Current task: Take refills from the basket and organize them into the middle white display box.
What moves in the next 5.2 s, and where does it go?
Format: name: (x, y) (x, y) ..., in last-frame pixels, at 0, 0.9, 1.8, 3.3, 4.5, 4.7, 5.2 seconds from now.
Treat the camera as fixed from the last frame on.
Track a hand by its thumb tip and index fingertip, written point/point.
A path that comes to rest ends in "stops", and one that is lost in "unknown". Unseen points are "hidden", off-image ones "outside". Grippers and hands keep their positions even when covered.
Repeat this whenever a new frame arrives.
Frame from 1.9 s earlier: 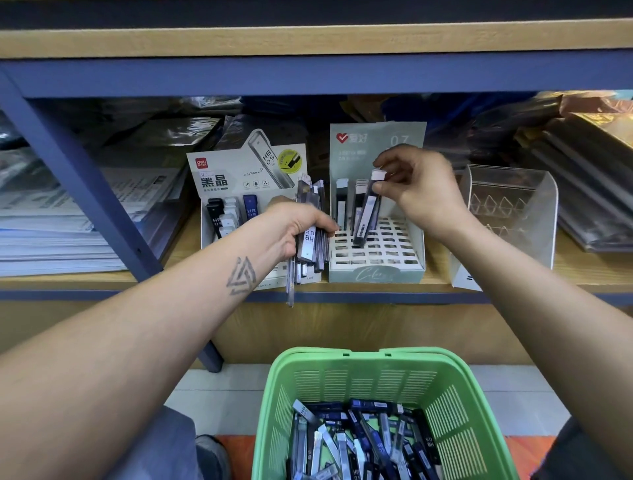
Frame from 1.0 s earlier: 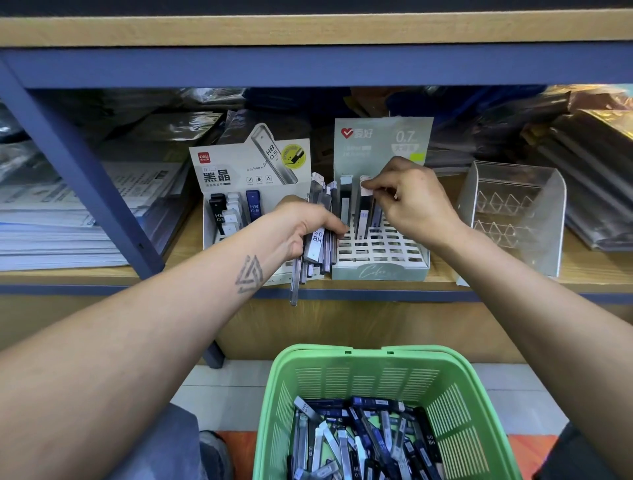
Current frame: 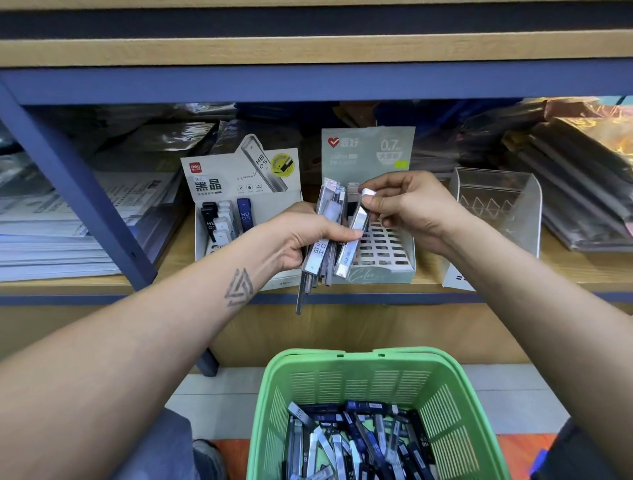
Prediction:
bunch of pencil lead refill cases: (322, 236) (315, 241) (316, 242) (321, 236) (297, 242) (299, 239) (303, 240)
purple-capped lead refill case: (353, 235) (369, 209) (367, 212) hidden (363, 222) stops
light blue-capped lead refill case: hidden hidden hidden (355, 219) (337, 206) (336, 207) (333, 211)
white HB lead refill case: (318, 249) (316, 245) (316, 247) (316, 244) (300, 245) (302, 245) (305, 246)
left hand: (361, 242)/(357, 234) (345, 237)/(344, 239) (347, 239)/(348, 240) (342, 241)/(359, 238) (315, 237)/(307, 226) (319, 236)/(312, 232) (322, 236)/(313, 231)
right hand: (362, 203)/(362, 194) (372, 189)/(374, 186) (374, 194)/(370, 189) (356, 201)/(358, 192) (339, 182)/(339, 174) (338, 183)/(340, 177) (337, 188)/(333, 185)

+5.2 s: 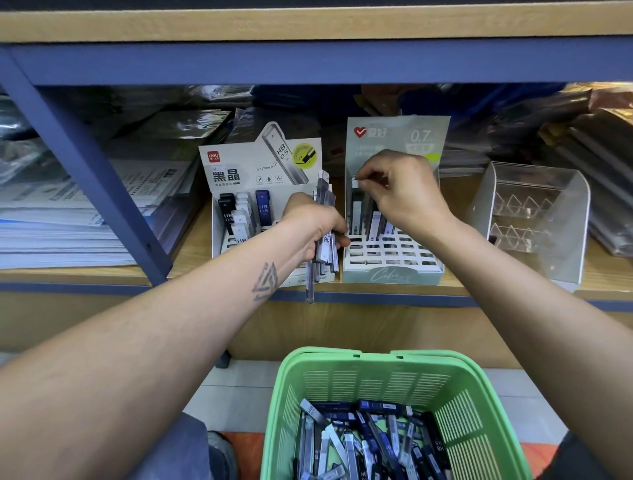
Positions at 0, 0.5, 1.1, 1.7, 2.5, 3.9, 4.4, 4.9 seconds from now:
bunch of pencil lead refill cases: (322, 236) (320, 237) (319, 236) (346, 234) (350, 235) (322, 236) (332, 238) (337, 237)
pink-capped lead refill case: hidden hidden hidden (357, 232) (381, 234) (379, 221) stops
white HB lead refill case: (324, 242) (321, 244) (321, 244) (342, 246) (347, 246) (326, 239) (336, 246) (357, 227)
left hand: (343, 232)/(333, 227) (340, 234)/(331, 230) (339, 234)/(329, 225) (388, 232)/(384, 229) (389, 230)/(387, 229) (353, 228)/(349, 226) (385, 232)/(363, 227) (393, 209)/(374, 221)
right hand: (362, 182)/(358, 179) (363, 183)/(361, 176) (374, 185)/(362, 180) (364, 199)/(364, 183) (398, 202)/(395, 188) (396, 196)/(385, 192) (388, 187)/(380, 183) (379, 191)/(387, 193)

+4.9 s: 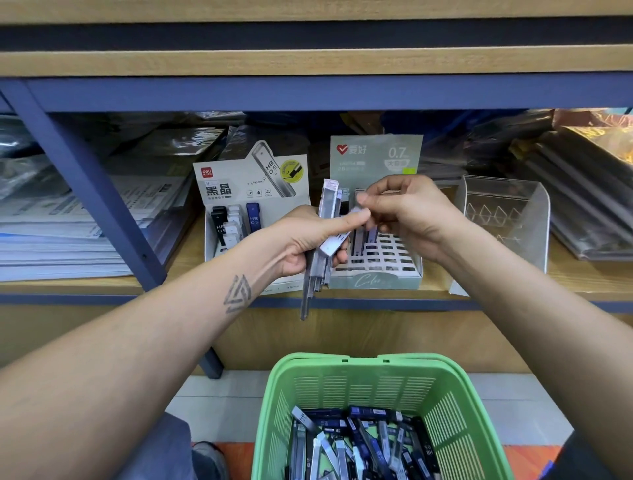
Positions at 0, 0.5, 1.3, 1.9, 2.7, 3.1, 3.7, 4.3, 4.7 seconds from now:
bunch of pencil lead refill cases: (320, 244) (312, 235) (184, 258) (185, 259) (213, 256) (227, 258) (311, 254) (327, 248) (327, 248)
white HB lead refill case: (339, 236) (354, 205) (237, 246) (226, 251) hidden hidden hidden hidden hidden
purple-capped lead refill case: hidden hidden hidden hidden (215, 248) (297, 214) (375, 214) (378, 223) (374, 224)
left hand: (370, 218)/(355, 230) (354, 232)/(342, 223) (218, 225)/(209, 240) (210, 229)/(206, 240) (246, 217)/(253, 230) (264, 229)/(261, 236) (349, 207)/(340, 227) (359, 205)/(353, 223) (358, 203)/(354, 220)
right hand: (359, 202)/(366, 204) (350, 206)/(345, 202) (237, 231)/(232, 220) (225, 240)/(220, 238) (240, 200)/(242, 201) (315, 169)/(312, 169) (379, 186)/(383, 180) (384, 201)/(378, 199) (377, 204)/(373, 195)

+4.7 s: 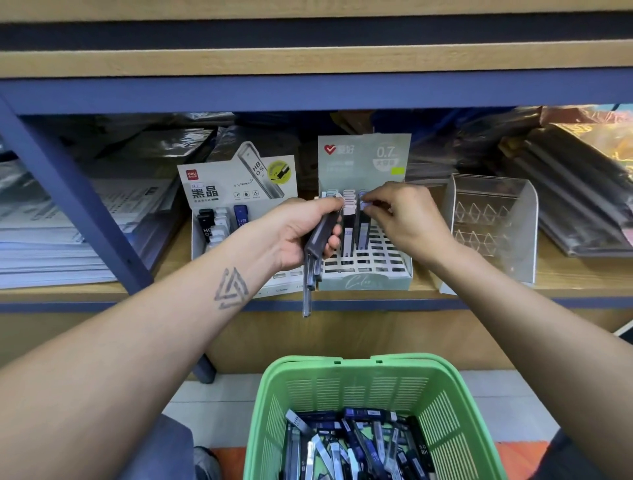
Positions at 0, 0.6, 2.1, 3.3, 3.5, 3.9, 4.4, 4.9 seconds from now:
bunch of pencil lead refill cases: (316, 249) (318, 263) (293, 253) (299, 258) (303, 262) (295, 270) (285, 263) (265, 265)
pink-capped lead refill case: hidden (334, 236) (352, 228) (349, 236) (346, 242) stops
light blue-capped lead refill case: hidden hidden hidden hidden (312, 251) (333, 249) (333, 246) (331, 212)
left hand: (347, 203)/(342, 221) (360, 197)/(360, 224) (324, 216)/(319, 228) (323, 224)/(329, 231) (335, 224)/(342, 230) (339, 233)/(344, 235) (313, 224)/(316, 231) (307, 237)/(298, 234)
right hand: (367, 204)/(363, 195) (355, 197)/(353, 198) (358, 209)/(356, 193) (362, 211)/(350, 204) (351, 202)/(348, 199) (353, 219)/(349, 206) (350, 216)/(345, 204) (336, 183)/(332, 177)

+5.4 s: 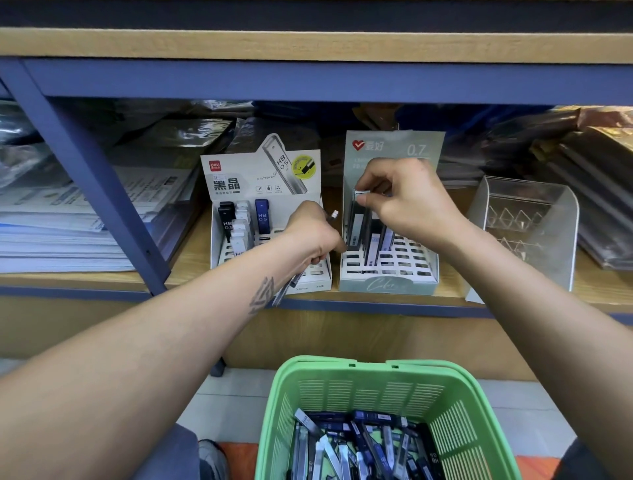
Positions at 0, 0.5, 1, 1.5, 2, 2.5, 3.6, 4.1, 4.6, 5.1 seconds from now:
bunch of pencil lead refill cases: (295, 272) (296, 273) (295, 273) (318, 263) hidden hidden hidden hidden hidden hidden
pink-capped lead refill case: hidden hidden hidden (331, 246) (359, 224) (370, 242) (377, 247) stops
purple-capped lead refill case: hidden hidden hidden (312, 275) (285, 262) (301, 268) hidden hidden (309, 263) (360, 225)
left hand: (343, 250)/(331, 239) (344, 251)/(334, 238) (340, 249)/(332, 241) (352, 231)/(359, 236) (321, 218)/(329, 223) (378, 243)/(368, 238) (336, 253)/(334, 246) (342, 236)/(334, 239) (338, 159)/(380, 223) (356, 235)/(363, 247)
right hand: (360, 193)/(359, 191) (375, 196)/(357, 194) (373, 201)/(353, 193) (352, 200)/(344, 191) (376, 187)/(374, 179) (382, 217)/(383, 197) (385, 222)/(380, 217) (391, 217)/(380, 198) (333, 227)/(334, 215) (389, 192)/(389, 182)

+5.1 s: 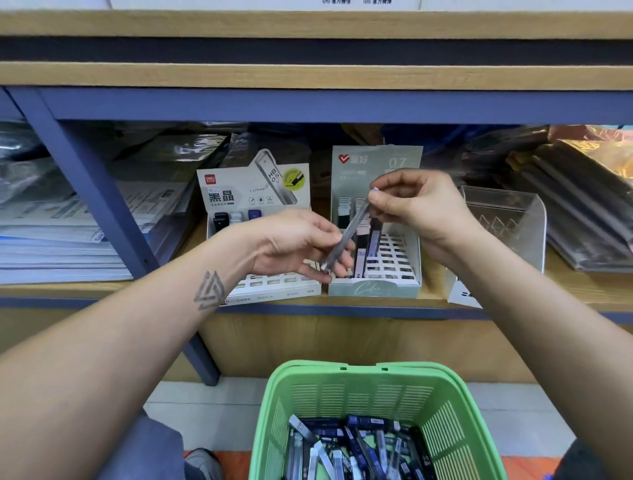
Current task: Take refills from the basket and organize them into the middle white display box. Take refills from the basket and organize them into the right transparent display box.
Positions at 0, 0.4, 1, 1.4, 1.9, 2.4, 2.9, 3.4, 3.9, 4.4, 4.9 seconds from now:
purple-capped lead refill case: (348, 233) (361, 241) (392, 225) (382, 230) (379, 238) (376, 237) (376, 237) (376, 237) (376, 237) hidden hidden
left hand: (343, 241)/(350, 252) (361, 265)/(349, 254) (335, 258)/(337, 251) (330, 259)/(334, 249) (329, 260)/(334, 253) (331, 259)/(334, 250) (329, 251)/(336, 238) (316, 401)/(329, 401) outside/(311, 455) outside (372, 471)/outside
right hand: (372, 201)/(372, 192) (383, 218)/(380, 200) (402, 202)/(404, 187) (388, 211)/(387, 200) (392, 216)/(381, 207) (393, 218)/(385, 207) (401, 244)/(397, 234) (387, 437)/(378, 429) (372, 473)/(402, 441) outside/(404, 457) outside/(380, 470)

